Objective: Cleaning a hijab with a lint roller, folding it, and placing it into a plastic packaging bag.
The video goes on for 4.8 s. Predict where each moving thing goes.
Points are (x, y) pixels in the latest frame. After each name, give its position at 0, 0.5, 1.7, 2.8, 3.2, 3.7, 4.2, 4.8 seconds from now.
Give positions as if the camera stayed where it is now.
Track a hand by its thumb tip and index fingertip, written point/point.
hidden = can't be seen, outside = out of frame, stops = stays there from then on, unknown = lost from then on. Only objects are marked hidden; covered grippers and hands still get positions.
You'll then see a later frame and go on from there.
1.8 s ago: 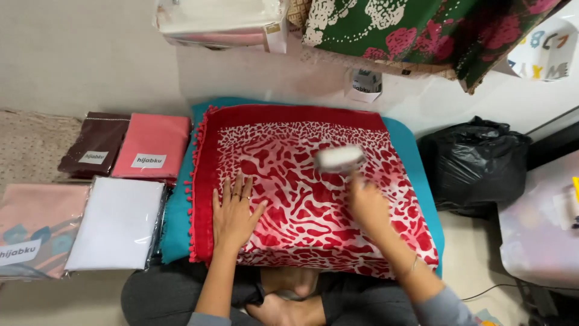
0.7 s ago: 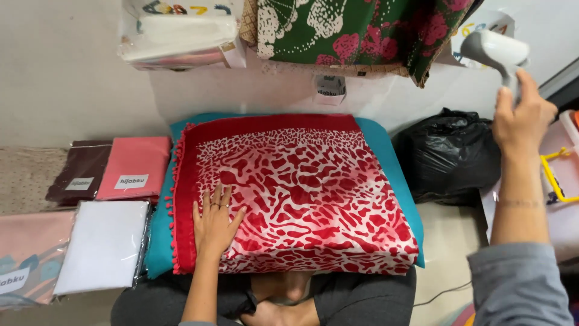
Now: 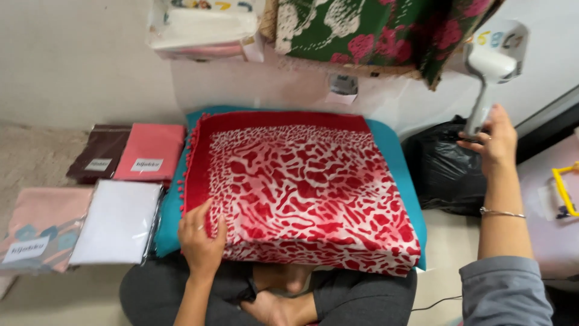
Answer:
white lint roller with grey handle: (489, 74) (466, 117) (466, 117) (466, 117) (466, 117) (466, 117) (473, 71) (244, 193)
red and white patterned hijab: (297, 190) (300, 191) (298, 208) (292, 171) (289, 168) (287, 169) (287, 171) (294, 167)
left hand: (221, 215)/(211, 202) (224, 262)/(195, 253) outside/(185, 286) (196, 183)/(184, 181) (188, 215)/(175, 199) (191, 216)/(174, 207) (189, 219)/(173, 209) (189, 220)/(176, 209)
right hand: (495, 108)/(487, 109) (443, 217)/(435, 213) (427, 290)/(417, 256) (378, 163)/(383, 159) (395, 190)/(400, 177) (414, 184)/(421, 174) (478, 112)/(486, 98) (296, 221)/(272, 198)

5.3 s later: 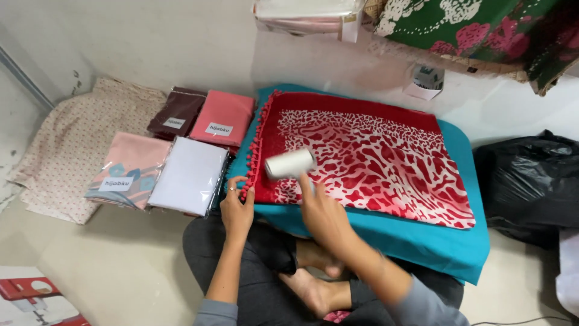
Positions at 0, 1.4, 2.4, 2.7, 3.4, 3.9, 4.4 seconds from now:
white lint roller with grey handle: (291, 168) (395, 195) (563, 163) outside outside stops
red and white patterned hijab: (357, 158) (356, 162) (356, 162) (356, 162) (343, 166) (351, 167) (357, 162)
left hand: (251, 190)/(245, 182) (320, 182)/(319, 168) (344, 184)/(335, 159) (314, 152)/(299, 134) (270, 153)/(255, 143) (285, 159)/(286, 153) (282, 181)/(282, 177)
right hand: (307, 200)/(300, 174) (391, 242)/(400, 212) (574, 217)/outside outside outside/(566, 150) (446, 167)/(429, 148) (442, 174)/(441, 159)

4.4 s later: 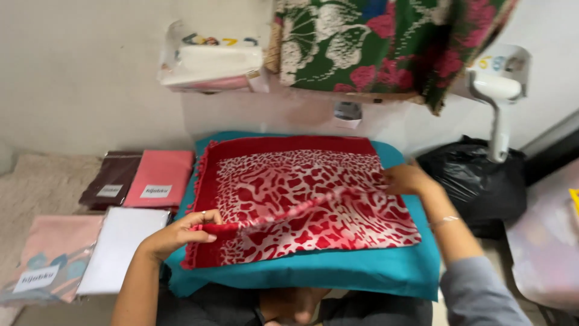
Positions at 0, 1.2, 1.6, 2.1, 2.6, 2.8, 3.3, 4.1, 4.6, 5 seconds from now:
white lint roller with grey handle: (498, 98) (498, 98) (498, 98) (492, 91) (452, 125) (277, 235) (243, 224) (369, 235) (379, 173) (373, 147)
left hand: (217, 237)/(217, 233) (199, 255)/(188, 238) (201, 256)/(193, 246) (236, 222)/(226, 201) (234, 218)/(222, 200) (222, 221)/(217, 198) (227, 225)/(221, 197) (251, 228)/(237, 203) (247, 226)/(232, 203) (247, 228)/(232, 205)
right hand: (385, 191)/(382, 177) (418, 218)/(424, 203) (415, 230)/(422, 216) (502, 113)/(492, 122) (474, 171)/(464, 166) (328, 263)/(307, 236) (273, 257)/(257, 232) (390, 276)/(383, 245) (388, 197)/(384, 179) (382, 161)/(380, 153)

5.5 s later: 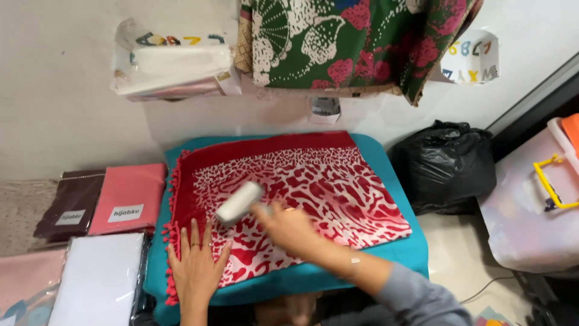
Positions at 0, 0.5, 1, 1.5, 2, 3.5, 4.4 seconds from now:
white lint roller with grey handle: (241, 205) (218, 179) (486, 70) (466, 82) stops
red and white patterned hijab: (282, 206) (282, 206) (282, 206) (282, 206) (291, 204) (298, 227) (294, 232)
left hand: (231, 243)/(207, 219) (221, 241)/(207, 218) (228, 240)/(209, 219) (210, 194)/(200, 181) (205, 165)/(195, 151) (196, 267)/(201, 259) (259, 223)/(256, 212)
right hand: (268, 218)/(252, 202) (234, 202)/(225, 182) (494, 117)/(504, 98) (469, 102)/(480, 88) (394, 151)/(393, 148) (400, 216)/(393, 208) (271, 232)/(266, 211)

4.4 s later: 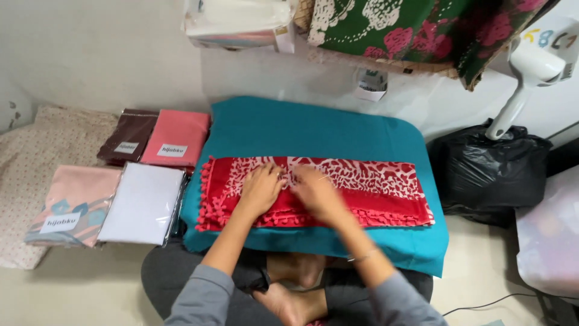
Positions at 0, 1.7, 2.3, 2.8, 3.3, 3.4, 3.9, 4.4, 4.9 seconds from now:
white lint roller with grey handle: (532, 76) (296, 180) (263, 202) (335, 186) (403, 170) (408, 180) (413, 168) (421, 203) (415, 136)
left hand: (284, 180)/(283, 171) (228, 169)/(226, 145) (242, 176)/(241, 156) (251, 183)/(245, 163) (252, 183)/(244, 163) (252, 184)/(244, 163) (251, 185)/(245, 165) (251, 185)/(245, 165) (250, 227)/(255, 204)
right hand: (294, 190)/(292, 170) (335, 215)/(331, 196) (287, 236)/(281, 209) (346, 220)/(350, 195) (406, 202)/(419, 184) (410, 214)/(422, 194) (415, 202)/(424, 185) (425, 244)/(433, 222) (407, 181)/(419, 162)

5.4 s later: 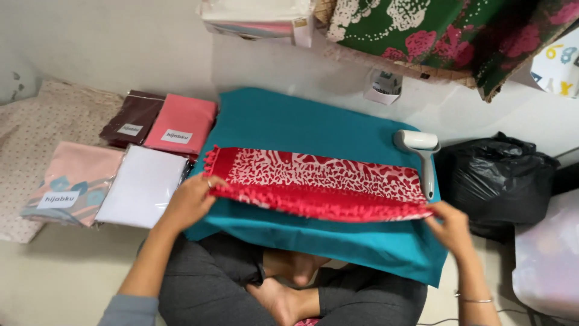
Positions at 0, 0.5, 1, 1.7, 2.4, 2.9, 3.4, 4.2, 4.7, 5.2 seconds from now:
white lint roller with grey handle: (420, 148) (420, 148) (417, 135) (243, 166) (298, 174) (364, 158) (402, 181) outside (560, 86) (558, 86)
left hand: (210, 197)/(225, 186) (216, 136)/(213, 126) (216, 168)/(204, 154) (215, 173)/(214, 152) (261, 171)/(259, 150) (265, 174)/(259, 152) (264, 173)/(257, 150) (262, 175)/(255, 152) (262, 174)/(254, 150) (298, 166)/(298, 149)
right hand: (427, 216)/(422, 206) (439, 163)/(439, 156) (426, 161)/(432, 152) (264, 198)/(260, 175) (309, 208)/(313, 183) (366, 185)/(374, 169) (396, 213)/(408, 195) outside (518, 127)/(534, 116) (390, 228)/(372, 227)

